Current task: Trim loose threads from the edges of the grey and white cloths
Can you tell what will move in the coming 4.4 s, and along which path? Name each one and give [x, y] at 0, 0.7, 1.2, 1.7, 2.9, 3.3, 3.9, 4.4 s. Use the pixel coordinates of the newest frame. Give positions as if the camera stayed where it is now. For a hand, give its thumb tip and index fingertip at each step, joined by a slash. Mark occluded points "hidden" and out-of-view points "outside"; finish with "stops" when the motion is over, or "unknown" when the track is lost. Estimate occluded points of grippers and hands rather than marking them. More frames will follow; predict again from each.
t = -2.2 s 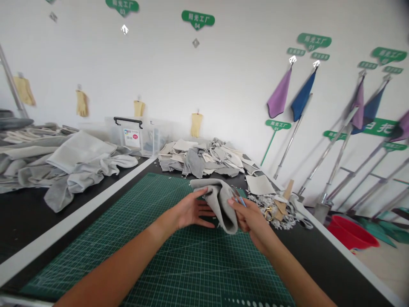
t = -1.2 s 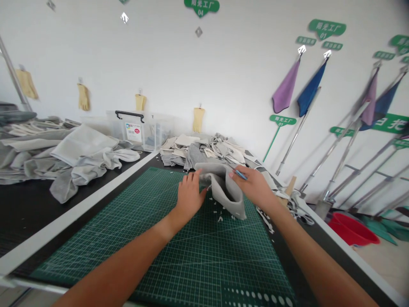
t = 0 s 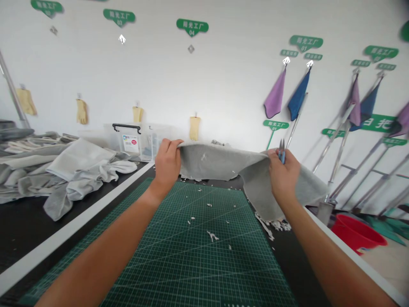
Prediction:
grey cloth: [240, 169] [234, 171] [236, 165] [235, 166] [216, 191] [212, 218] [218, 194] [225, 155]
blue thread snips: [282, 153] [266, 157] [274, 161] [266, 158] hidden [262, 226] [257, 204] [268, 214]
left hand: [180, 151]/[185, 145] [180, 145]/[186, 141] [182, 141]/[187, 137] [179, 141]/[183, 139] [169, 175]/[174, 173] [155, 218]/[172, 209] [199, 165]/[202, 169] [212, 123]/[215, 126]
right hand: [270, 153]/[270, 158] [261, 156]/[260, 160] [267, 155]/[266, 158] [264, 156]/[262, 158] unknown

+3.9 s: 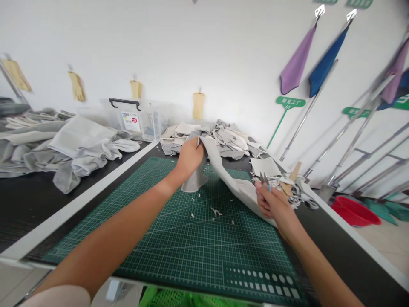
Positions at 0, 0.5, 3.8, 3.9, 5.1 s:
grey cloth: [224, 172] [235, 129] hidden hidden [150, 127]
blue thread snips: [267, 183] [278, 194] [214, 189] [212, 187] [237, 175]
left hand: [204, 141]/[207, 146] [222, 87]/[226, 93] unknown
right hand: [256, 183]/[264, 200] [273, 179]/[269, 194] [208, 178]/[203, 184] [206, 178]/[201, 182] [233, 167]/[234, 168]

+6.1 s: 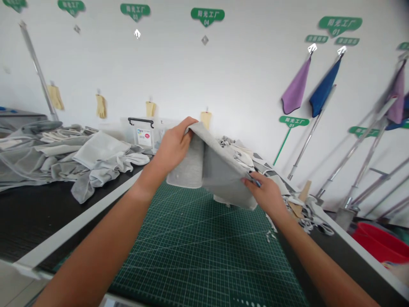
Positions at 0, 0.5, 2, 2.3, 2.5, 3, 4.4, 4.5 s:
grey cloth: [214, 167] [220, 166] [203, 245] [200, 244] [202, 242] [211, 231] [234, 235] [234, 235]
blue thread snips: [254, 181] [277, 168] [251, 230] [250, 226] [250, 226] [214, 191] hidden hidden
left hand: [194, 130]/[201, 125] [184, 139]/[186, 133] [156, 207]/[155, 199] unknown
right hand: [247, 180]/[249, 184] [275, 163]/[276, 160] [242, 229]/[239, 227] [241, 224]/[240, 230] [240, 225]/[240, 231] [208, 194]/[206, 196] [189, 194]/[188, 201] [189, 194]/[188, 202]

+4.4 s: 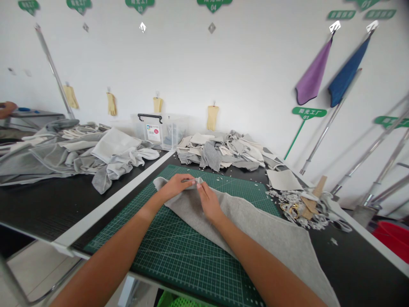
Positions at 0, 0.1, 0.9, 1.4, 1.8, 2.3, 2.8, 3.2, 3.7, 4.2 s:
grey cloth: [246, 226] [246, 226] [246, 226] [246, 225] [245, 225] [246, 224] [246, 224] [244, 224] [242, 225] [221, 218]
left hand: [195, 182]/[197, 183] [195, 182]/[197, 184] [196, 183]/[197, 185] [195, 183]/[197, 185] [195, 184]/[197, 185] [196, 184]/[197, 186] [196, 183]/[197, 185] [196, 185]/[197, 187] [192, 176]/[194, 178] [175, 158]/[177, 159]
right hand: [200, 186]/[199, 193] [200, 186]/[199, 193] [201, 186]/[199, 193] [200, 186]/[199, 193] [200, 187]/[198, 193] [201, 187]/[199, 194] [201, 185]/[200, 195] [200, 186]/[199, 194] [205, 182]/[203, 188] [208, 186]/[210, 185]

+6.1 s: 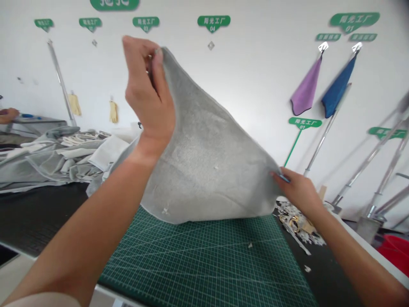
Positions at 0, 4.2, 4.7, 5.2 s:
grey cloth: [201, 158] [217, 230] [218, 242] [210, 243]
left hand: [158, 56]/[165, 58] [131, 218]/[133, 222] [164, 196]/[157, 197] [171, 181]/[173, 181]

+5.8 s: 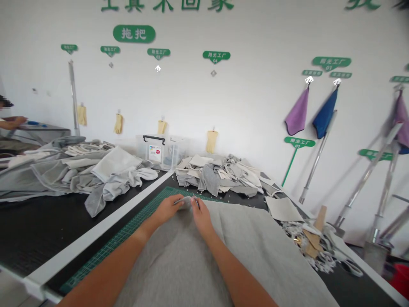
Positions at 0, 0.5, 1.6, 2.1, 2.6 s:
grey cloth: [227, 252] [225, 251] [222, 261] [222, 264] [220, 264]

